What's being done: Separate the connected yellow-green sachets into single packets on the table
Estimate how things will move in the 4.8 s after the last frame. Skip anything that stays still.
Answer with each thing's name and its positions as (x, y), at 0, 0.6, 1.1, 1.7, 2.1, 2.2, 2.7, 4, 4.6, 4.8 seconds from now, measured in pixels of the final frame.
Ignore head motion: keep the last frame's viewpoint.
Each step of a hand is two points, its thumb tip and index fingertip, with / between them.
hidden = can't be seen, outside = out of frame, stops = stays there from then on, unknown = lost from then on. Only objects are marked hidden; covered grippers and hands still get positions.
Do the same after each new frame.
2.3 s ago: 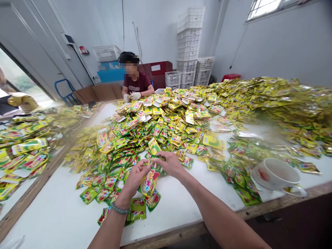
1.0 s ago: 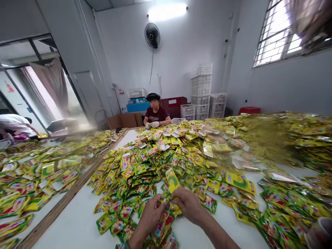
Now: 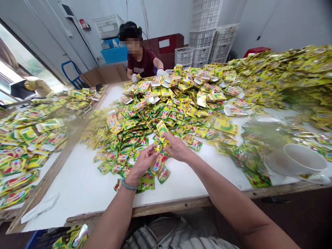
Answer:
yellow pouch with watermelon print: (159, 163) (158, 163) (156, 159) (155, 159) (155, 158) (155, 158) (157, 160) (153, 150) (153, 151) (149, 153)
left hand: (161, 152)/(160, 145) (165, 156)/(163, 145) (163, 153)/(161, 150) (164, 154)/(163, 147) (164, 153)/(162, 148) (164, 153)/(163, 147) (163, 154)/(160, 146) (155, 146)/(148, 138) (155, 145)/(150, 139) (151, 144)/(146, 139)
right hand: (165, 148)/(161, 138) (162, 148)/(163, 138) (163, 146)/(162, 133) (163, 149)/(160, 138) (160, 150)/(158, 138) (160, 149)/(161, 135) (156, 157)/(154, 140) (156, 143)/(154, 143) (157, 143)/(154, 143) (155, 147)/(150, 141)

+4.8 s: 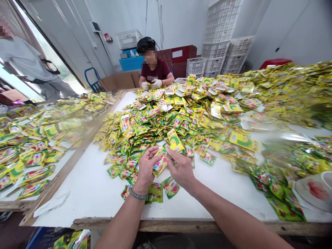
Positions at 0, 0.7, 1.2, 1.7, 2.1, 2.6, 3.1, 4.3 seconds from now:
yellow pouch with watermelon print: (160, 163) (162, 153) (120, 170) hidden hidden hidden hidden hidden
yellow pouch with white flap: (175, 141) (175, 141) (173, 144) (171, 150) (159, 170) (156, 167) (156, 169) (167, 178)
small green sachet: hidden hidden hidden hidden hidden (177, 160) (182, 152) (171, 159)
left hand: (163, 154)/(157, 147) (163, 153)/(157, 147) (122, 164)/(118, 162) unknown
right hand: (166, 157)/(161, 150) (166, 150)/(165, 142) (178, 142)/(179, 135) (174, 147)/(175, 145) (164, 163)/(162, 161) (184, 168)/(177, 156) (186, 143)/(183, 142) (174, 164)/(171, 157)

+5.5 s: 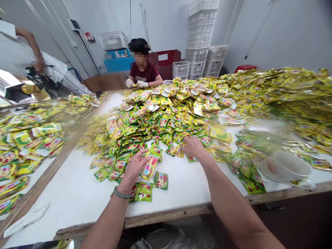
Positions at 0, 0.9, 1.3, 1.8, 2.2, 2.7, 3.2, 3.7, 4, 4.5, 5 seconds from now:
small orange-yellow sachet: (179, 151) (161, 155) (161, 156) (158, 150) (153, 153) hidden hidden hidden hidden hidden hidden
left hand: (154, 155)/(150, 150) (158, 160)/(155, 153) (158, 161)/(156, 155) (156, 158)/(154, 151) (155, 158)/(153, 151) (151, 151)/(145, 145) (153, 157)/(148, 150) (152, 155)/(147, 150) (151, 155)/(147, 150) (152, 156)/(148, 152) (146, 151)/(144, 149)
right hand: (183, 146)/(184, 145) (164, 149)/(161, 152) (163, 151)/(161, 154) (159, 146)/(163, 149) (155, 153)/(158, 155) (154, 151)/(156, 147) unknown

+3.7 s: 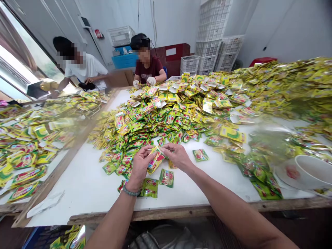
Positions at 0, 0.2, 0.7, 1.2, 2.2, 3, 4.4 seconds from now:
small orange-yellow sachet: (173, 164) (173, 164) (173, 164) (173, 162) (173, 160) (168, 155) hidden
left hand: (158, 152)/(154, 147) (158, 152)/(153, 147) (158, 153)/(155, 149) (153, 148)/(150, 146) (93, 192)/(89, 187) (170, 153)/(167, 157) (174, 160)/(172, 154)
right hand: (161, 149)/(158, 151) (160, 150)/(157, 149) (161, 153)/(158, 153) (157, 154)/(154, 147) (171, 162)/(174, 158) (168, 157)/(171, 158) (180, 140)/(178, 136)

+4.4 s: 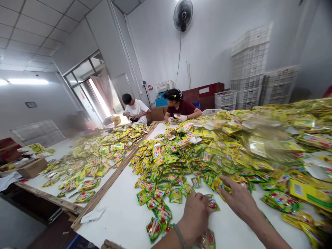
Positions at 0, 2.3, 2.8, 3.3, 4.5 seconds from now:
yellow pouch with white flap: hidden hidden (257, 144) (256, 153) (199, 196)
left hand: (213, 213)/(211, 202) (205, 193)/(201, 195) (202, 189)/(199, 195) (202, 189)/(199, 195) (199, 191)/(193, 186)

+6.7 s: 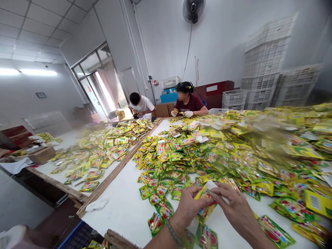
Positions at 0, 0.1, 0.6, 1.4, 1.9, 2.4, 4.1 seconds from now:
yellow pouch with white flap: (206, 202) (207, 202) (201, 194) (205, 205) (207, 210) (207, 209) hidden
yellow glossy pouch: (230, 186) (230, 186) (230, 186) (230, 186) (230, 186) (230, 186) (228, 198)
left hand: (216, 199)/(212, 195) (217, 200)/(213, 196) (204, 186)/(197, 175) (209, 191)/(199, 184) (212, 196)/(211, 190) (210, 194)/(210, 188) (133, 213)/(129, 212)
right hand: (211, 192)/(209, 193) (211, 191)/(209, 194) (212, 188)/(209, 182) (209, 190)/(207, 194) (211, 193)/(207, 193) (210, 193)/(206, 195) (218, 202)/(215, 190)

